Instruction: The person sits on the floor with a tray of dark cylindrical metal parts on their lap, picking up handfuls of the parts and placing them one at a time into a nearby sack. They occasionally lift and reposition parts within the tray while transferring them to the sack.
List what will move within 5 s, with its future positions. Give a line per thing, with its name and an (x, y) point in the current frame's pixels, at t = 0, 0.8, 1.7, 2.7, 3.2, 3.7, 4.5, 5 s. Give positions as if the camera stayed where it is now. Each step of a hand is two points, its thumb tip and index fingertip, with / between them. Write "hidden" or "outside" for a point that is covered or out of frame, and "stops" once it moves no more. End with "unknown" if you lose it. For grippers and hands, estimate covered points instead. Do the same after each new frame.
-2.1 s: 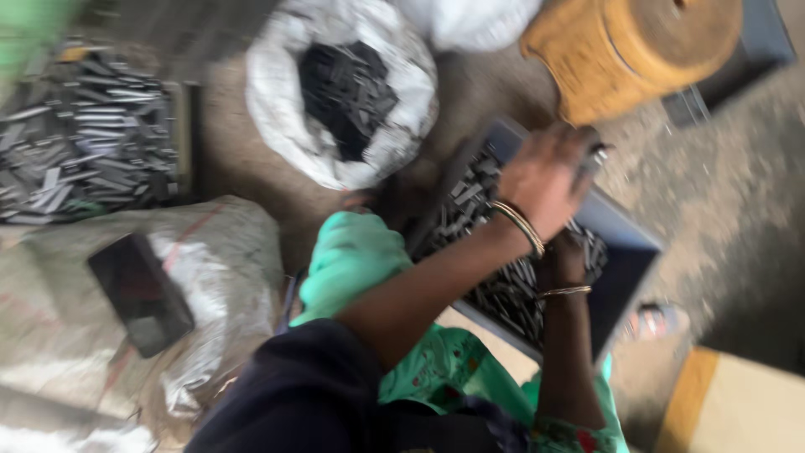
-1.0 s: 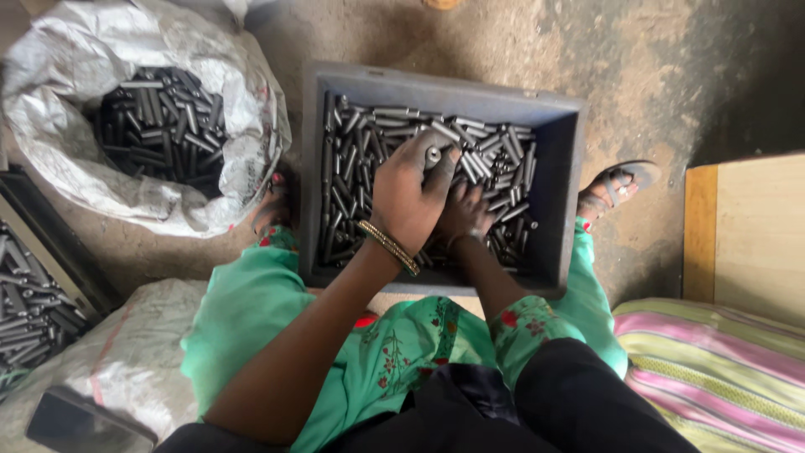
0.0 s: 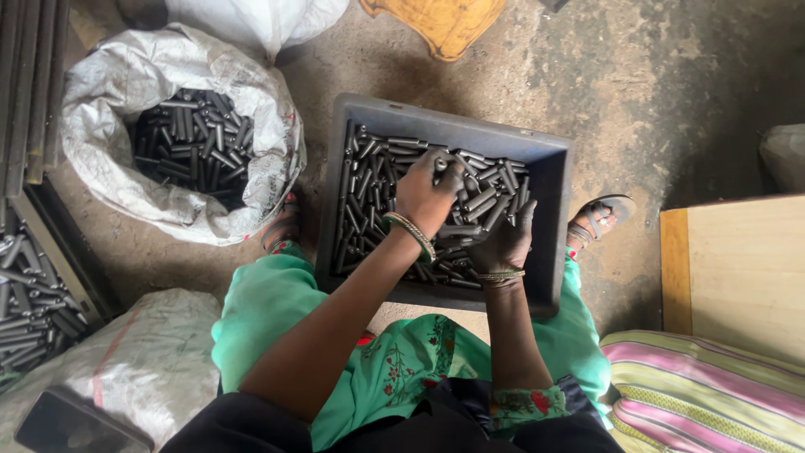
small bunch of metal tubes: (441, 166) (439, 138) (317, 94) hidden hidden hidden hidden hidden
handful of metal tubes: (493, 224) (477, 214) (386, 63) hidden hidden hidden hidden hidden
handful of metal tubes: hidden hidden hidden hidden hidden (461, 231) (496, 253) (474, 254)
left hand: (458, 166)/(456, 167) (458, 136)/(459, 132) (381, 102)/(362, 58) (381, 275)/(379, 242) (389, 279)/(385, 250) (392, 273)/(394, 247) (393, 236)/(392, 229) (435, 187)/(433, 184)
right hand: (536, 201)/(501, 179) (452, 214)/(452, 207) (348, 100)/(343, 74) (424, 250)/(453, 223) (417, 249)/(452, 229) (454, 233)/(457, 219) (557, 243)/(501, 222) (541, 240)/(482, 220)

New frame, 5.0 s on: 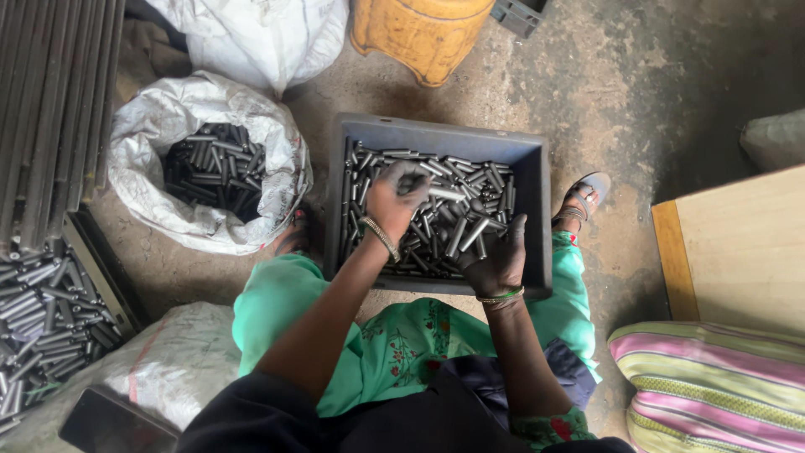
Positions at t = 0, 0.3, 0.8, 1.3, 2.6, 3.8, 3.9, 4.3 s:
handful of metal tubes: (469, 235) (454, 217) (385, 163) hidden hidden hidden hidden hidden
small bunch of metal tubes: (435, 191) (410, 127) (298, 71) (257, 110) (331, 129) (412, 153) (416, 163) (446, 205)
handful of metal tubes: hidden hidden hidden hidden hidden (435, 233) (440, 229) (472, 171)
left hand: (427, 177)/(425, 174) (391, 125)/(396, 116) (292, 97)/(289, 63) (275, 99)/(269, 89) (351, 131)/(350, 125) (425, 152)/(423, 147) (429, 154)/(425, 150) (428, 166)/(456, 190)
right hand: (528, 214)/(473, 204) (510, 188)/(459, 187) (424, 114)/(369, 128) (391, 134)/(372, 138) (392, 237)/(392, 218) (420, 232)/(417, 226) (432, 227)/(428, 222) (477, 174)/(472, 159)

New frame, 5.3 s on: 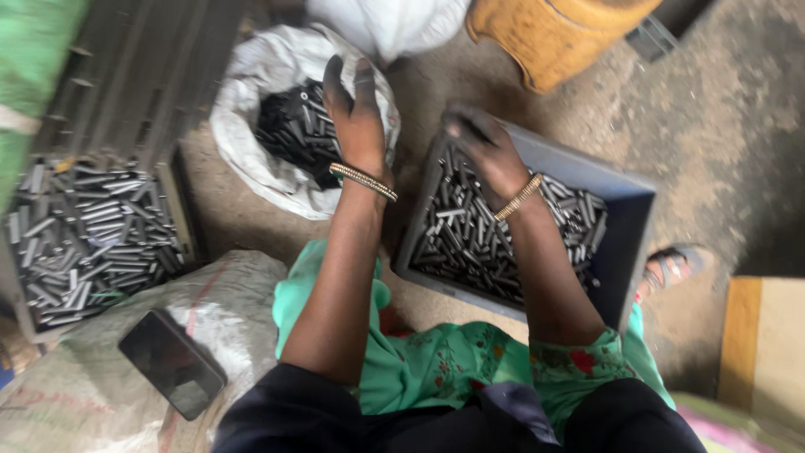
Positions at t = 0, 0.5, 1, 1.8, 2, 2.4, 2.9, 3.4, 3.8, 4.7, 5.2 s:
handful of metal tubes: hidden hidden hidden (556, 263) (560, 262) (541, 255) hidden hidden hidden hidden hidden
small bunch of metal tubes: hidden hidden hidden hidden hidden (521, 214) (494, 133) (466, 131) (499, 151) (513, 159) (519, 175)
left hand: (366, 67)/(342, 55) (452, 246)/(446, 216) (445, 280)/(439, 234) (449, 241)/(456, 235) (449, 229)/(455, 224) (515, 211)/(519, 206) (508, 127)/(506, 132) (487, 117)/(484, 115) (521, 146)/(517, 138) (533, 153)/(528, 142) (538, 171)/(533, 162)
right hand: (451, 131)/(449, 110) (461, 235)/(490, 201) (449, 239)/(458, 199) (598, 252)/(563, 227) (616, 254)/(570, 225) (596, 243)/(546, 221) (502, 140)/(483, 149) (521, 222)/(528, 218) (437, 278)/(445, 227) (441, 241)/(435, 223) (532, 234)/(522, 215)

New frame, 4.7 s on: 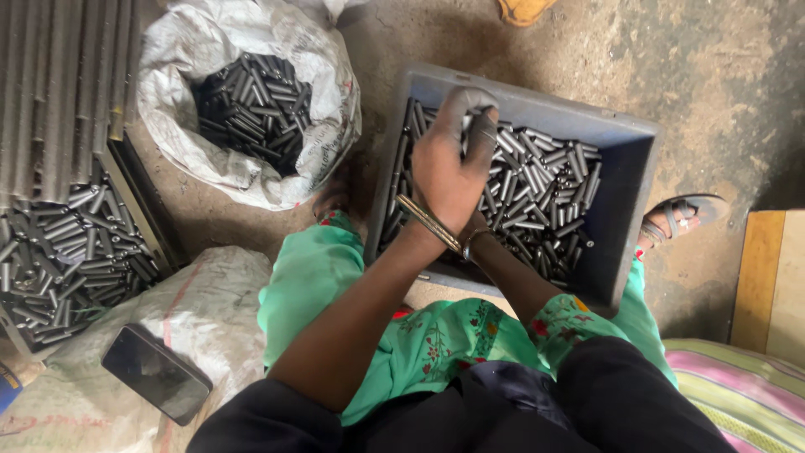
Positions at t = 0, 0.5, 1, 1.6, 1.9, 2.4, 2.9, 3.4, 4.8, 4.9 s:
small bunch of metal tubes: (469, 123) (486, 137) (461, 130) (312, 39) hidden hidden hidden hidden hidden hidden
handful of metal tubes: hidden (516, 208) (540, 192) (434, 102) hidden hidden hidden hidden hidden hidden
bunch of metal tubes: hidden hidden hidden hidden hidden hidden hidden hidden (470, 183) (478, 168)
left hand: (492, 113)/(484, 101) (507, 129)/(501, 119) (489, 126)/(485, 121) (341, 24)/outside (305, 26)/outside (482, 181)/(469, 123) (419, 250)/(427, 201) (432, 243)/(447, 212) (472, 169)/(473, 184) (473, 158)/(482, 165)
right hand: (422, 210)/(415, 190) (517, 194)/(506, 173) (600, 189)/(549, 159) (497, 58)/(429, 55) (420, 86)/(411, 57) (437, 218)/(473, 186) (432, 240)/(463, 200) (485, 202)/(544, 165) (538, 214)/(528, 203) (573, 215)/(545, 195)

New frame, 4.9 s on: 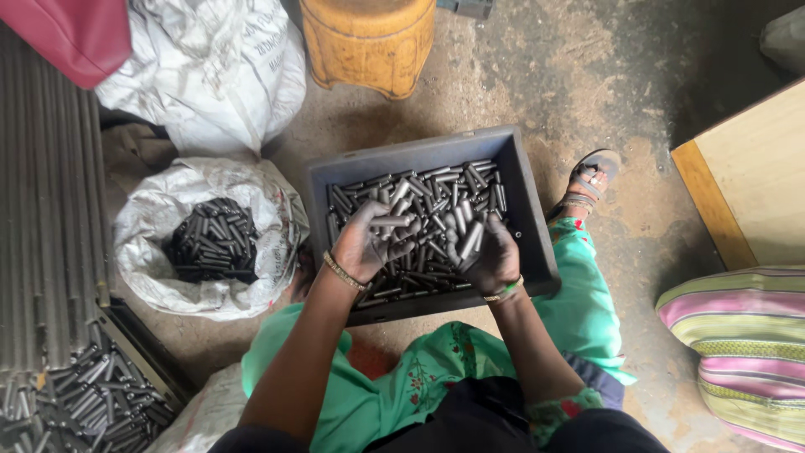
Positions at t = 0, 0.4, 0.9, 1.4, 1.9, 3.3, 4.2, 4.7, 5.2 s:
bunch of metal tubes: (394, 214) (406, 204) (371, 167) (279, 169) (251, 171) (332, 178) (341, 182) (330, 186) (329, 186)
handful of metal tubes: (467, 232) (467, 229) (439, 215) (420, 206) (336, 166) hidden hidden hidden hidden
handful of metal tubes: hidden hidden hidden hidden hidden (461, 209) (399, 157) hidden hidden
left hand: (384, 208)/(398, 211) (417, 197)/(413, 192) (384, 158)/(381, 166) (281, 145)/(289, 154) (271, 155)/(265, 155) (281, 161)/(337, 142) (301, 162)/(345, 158) (286, 168)/(339, 165) (291, 159)/(333, 161)
right hand: (493, 218)/(466, 212) (502, 202)/(455, 196) (445, 197)/(429, 195) (457, 162)/(401, 174) (340, 148)/(332, 150) (462, 212)/(455, 208) (412, 166)/(407, 146) (410, 256)/(445, 214) (437, 244)/(453, 206)

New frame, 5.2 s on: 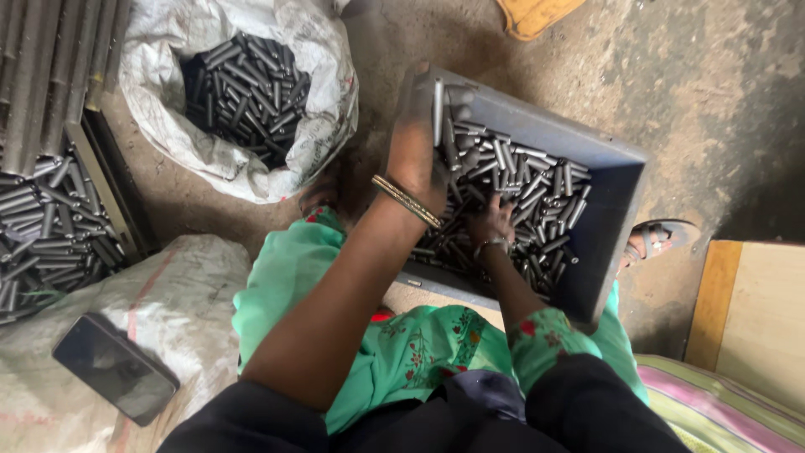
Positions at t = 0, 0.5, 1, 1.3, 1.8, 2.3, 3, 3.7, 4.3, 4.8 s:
bunch of metal tubes: (443, 122) (456, 102) (432, 97) (370, 65) (283, 45) (369, 74) (371, 80) (372, 62) (225, 34) (313, 43)
handful of metal tubes: hidden (520, 232) (524, 207) (506, 158) (436, 76) hidden hidden hidden hidden hidden
handful of metal tubes: hidden hidden hidden hidden hidden hidden hidden (505, 187) (443, 105) hidden
left hand: (424, 65)/(461, 94) (432, 47)/(480, 82) (440, 49)/(438, 45) (326, 10)/(364, 8) outside (325, 14)/(357, 23) (332, 26)/(363, 35) (329, 1)/(358, 1) outside (291, 9)/outside
right hand: (463, 214)/(498, 186) (528, 217)/(511, 200) (593, 209)/(534, 177) (594, 155)/(512, 119) (445, 68)/(436, 51) (435, 222)/(471, 173) (442, 199)/(451, 175) (569, 167)/(512, 151) (475, 77)/(448, 67) (450, 209)/(503, 194)

